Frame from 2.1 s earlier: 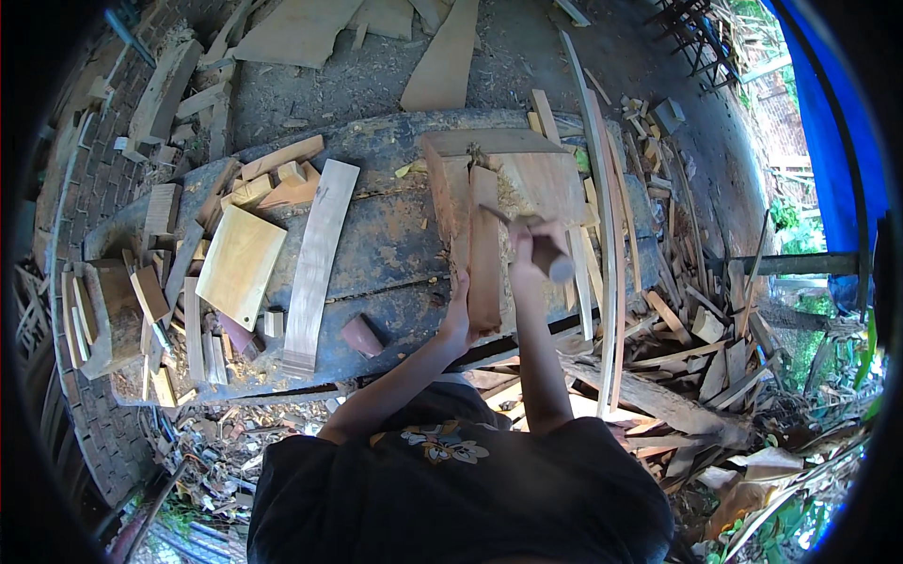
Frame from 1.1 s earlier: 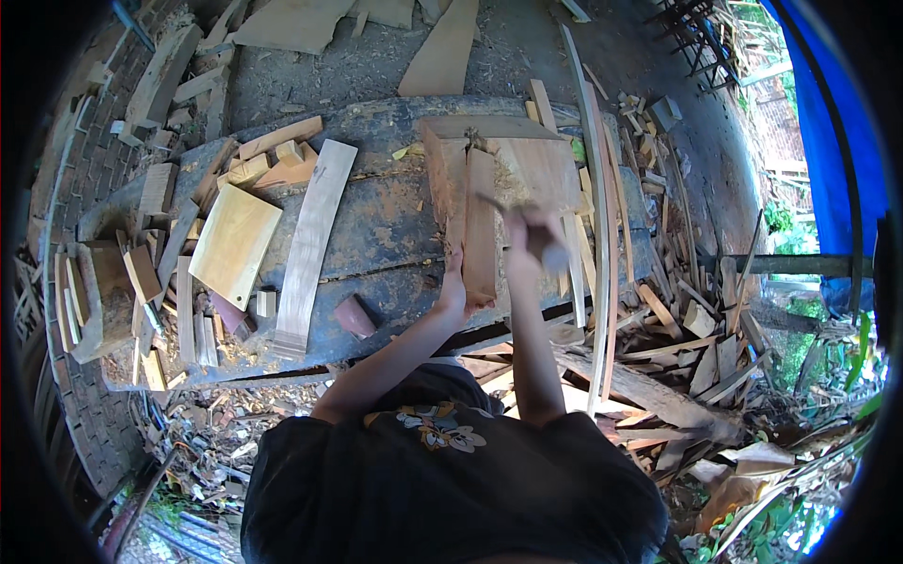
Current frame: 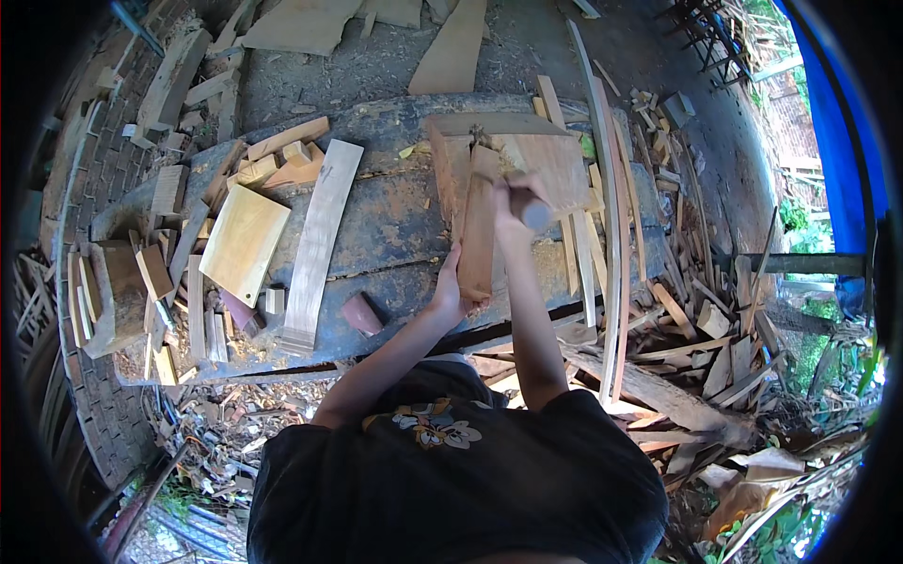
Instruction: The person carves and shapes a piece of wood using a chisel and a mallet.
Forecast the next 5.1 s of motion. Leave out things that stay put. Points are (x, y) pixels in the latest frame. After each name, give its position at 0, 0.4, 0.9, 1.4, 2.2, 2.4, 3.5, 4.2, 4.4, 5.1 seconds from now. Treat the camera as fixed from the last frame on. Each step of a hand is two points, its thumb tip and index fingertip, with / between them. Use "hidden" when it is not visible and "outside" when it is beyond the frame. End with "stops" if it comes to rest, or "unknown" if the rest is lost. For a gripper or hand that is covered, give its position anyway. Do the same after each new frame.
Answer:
wood-handled chisel: (514, 196) (512, 179) (517, 177) (520, 207) (517, 170) (509, 218) (513, 301) (509, 321) (511, 260) (515, 360)
right hand: (494, 194)/(505, 198) (495, 172)/(505, 176) (502, 166)/(511, 173) (503, 192)/(513, 198) (500, 167)/(509, 172) (494, 210)/(508, 218) (496, 294)/(511, 300) (501, 325)/(514, 334) (496, 255)/(510, 260) (499, 363)/(513, 365)

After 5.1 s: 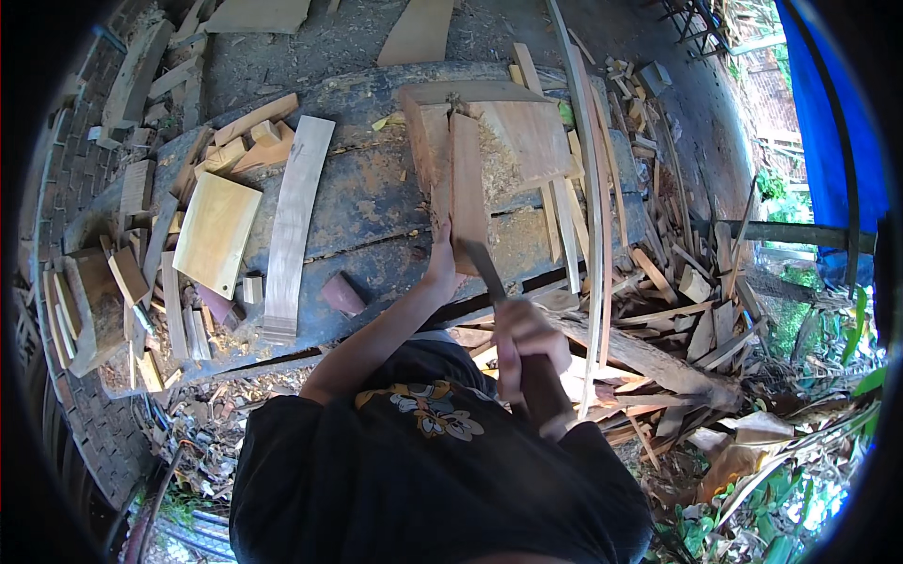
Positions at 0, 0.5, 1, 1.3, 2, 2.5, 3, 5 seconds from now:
wood-handled chisel: (516, 334) (496, 347) (499, 235) (518, 334) (512, 280) (502, 300) (494, 230) (491, 198)
right hand: (500, 339)/(515, 340) (482, 364)/(493, 369) (480, 235)/(493, 242) (504, 348)/(517, 350) (494, 272)/(505, 283) (484, 304)/(502, 305) (476, 232)/(487, 237) (472, 189)/(483, 199)

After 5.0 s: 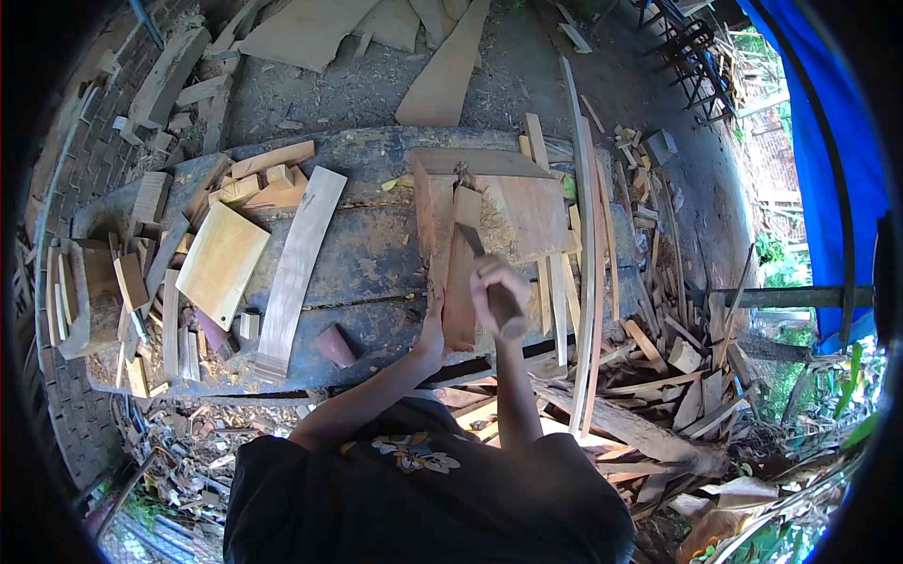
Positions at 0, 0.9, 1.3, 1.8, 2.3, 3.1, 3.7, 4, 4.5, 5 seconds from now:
wood-handled chisel: (491, 278) (506, 222) (486, 253) (480, 297) (475, 309) (473, 386) (476, 409) (476, 404) (469, 417) (474, 437)
right hand: (474, 267)/(483, 278) (488, 226)/(496, 234) (467, 252)/(478, 259) (463, 294)/(473, 302) (454, 310)/(464, 322) (450, 389)/(460, 403) (448, 416)/(457, 430) (449, 414)/(459, 421) (435, 420)/(445, 431) (448, 452)/(459, 464)

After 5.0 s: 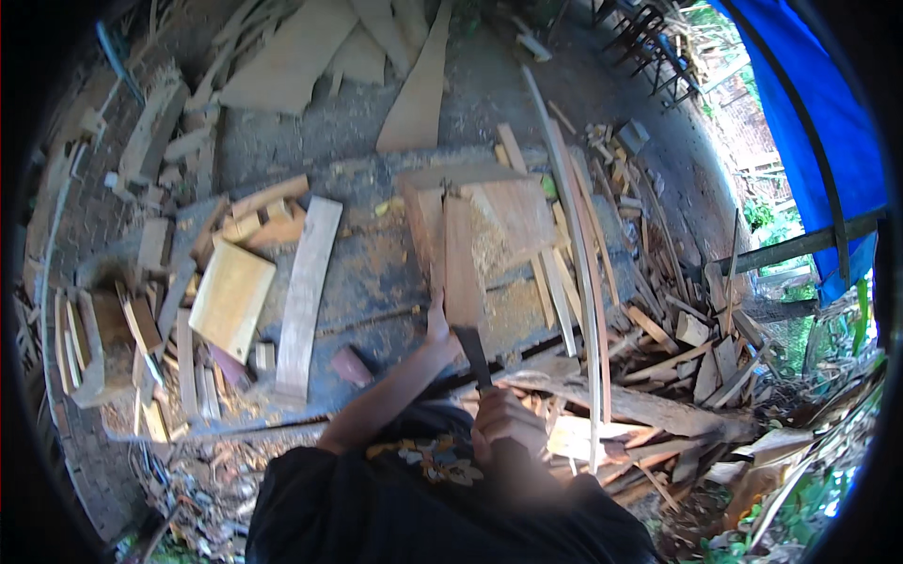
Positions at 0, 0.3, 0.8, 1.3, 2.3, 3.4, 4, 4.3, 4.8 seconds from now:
wood-handled chisel: (495, 409) (475, 345) (476, 349) (480, 374) (474, 246) (475, 293) (518, 345) (511, 353) (521, 356)
left hand: (437, 288)/(465, 285) (437, 290)/(463, 289) (435, 282)/(465, 289) (430, 285)/(461, 285) (440, 284)/(470, 291) (430, 282)/(460, 292) (417, 278)/(451, 294) (416, 280)/(455, 302) (417, 284)/(456, 307)
right hand: (473, 428)/(486, 437) (459, 345)/(468, 355) (448, 355)/(462, 354) (452, 375)/(463, 385) (457, 245)/(467, 251) (457, 299)/(466, 298) (521, 342)/(531, 340) (503, 343)/(515, 344) (504, 342)/(510, 354)

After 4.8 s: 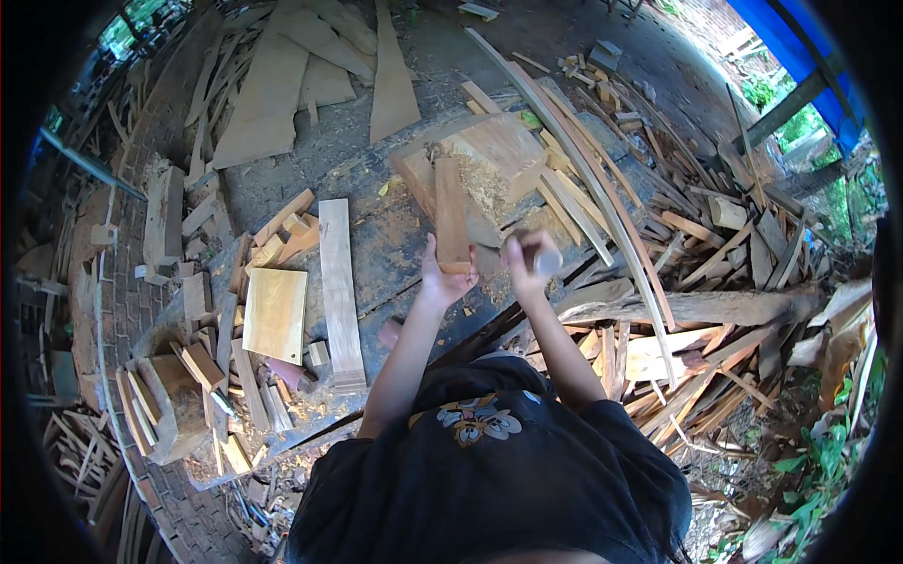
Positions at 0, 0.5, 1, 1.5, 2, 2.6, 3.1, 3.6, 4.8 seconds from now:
wood-handled chisel: (528, 251) (463, 314) (469, 289) (474, 283) (459, 271) (475, 290) (474, 293) (456, 265) (482, 239)
left hand: (427, 234)/(470, 244) (429, 247)/(465, 255) (442, 235)/(475, 247) (441, 231)/(480, 242) (439, 244)/(469, 251) (435, 235)/(471, 238) (435, 234)/(476, 244) (433, 237)/(472, 245) (431, 232)/(463, 219)
right hand: (506, 242)/(517, 252) (437, 344)/(453, 334) (447, 322)/(459, 309) (459, 325)/(474, 311) (447, 311)/(460, 295) (459, 326)/(472, 318) (455, 326)/(469, 315) (441, 308)/(453, 294) (465, 260)/(476, 257)

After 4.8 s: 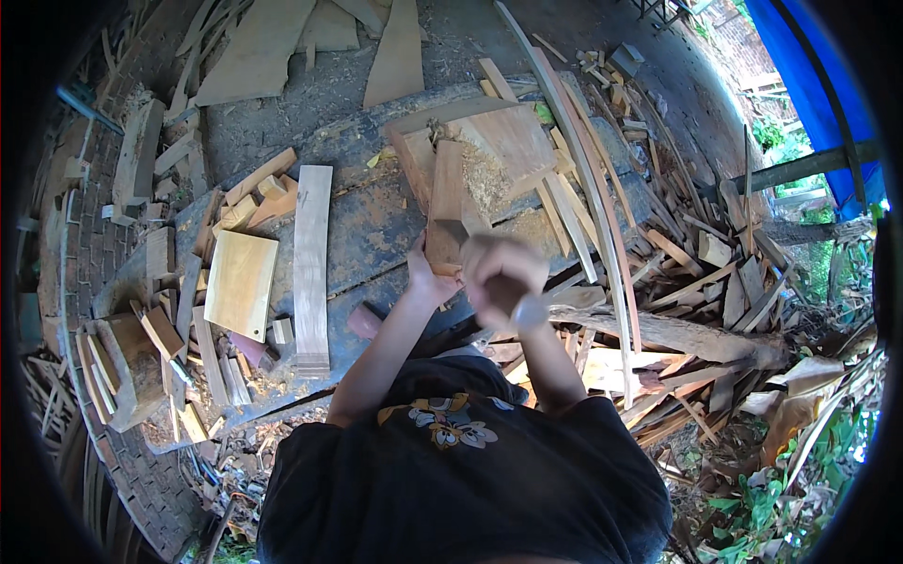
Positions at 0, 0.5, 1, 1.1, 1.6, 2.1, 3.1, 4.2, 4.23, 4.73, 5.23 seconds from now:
wood-handled chisel: (491, 276) (460, 273) (472, 275) (475, 277) (461, 297) (470, 214) (448, 174) (587, 278) (580, 279) (536, 271) (494, 274)
narrow reddish-brown wooden board: (446, 206) (445, 206) (448, 203) (450, 204) (448, 209) (448, 209) (448, 210) (530, 170) (531, 175) (437, 202) (433, 303)
left hand: (421, 226)/(458, 219) (425, 229)/(453, 229) (423, 227)/(454, 219) (426, 229)/(460, 222) (421, 237)/(460, 245) (418, 237)/(452, 235) (424, 233)/(461, 248) (450, 257)/(511, 272) (451, 261)/(513, 274) (309, 151)/(416, 191) (348, 303)/(383, 293)
right hand: (468, 297)/(480, 295) (436, 318)/(454, 301) (442, 309)/(461, 292) (454, 310)/(468, 296) (446, 359)/(453, 334) (453, 236)/(469, 231) (425, 202)/(438, 188) (562, 262)/(554, 248) (555, 259)/(548, 240) (501, 310)/(503, 264) (489, 305)/(496, 281)

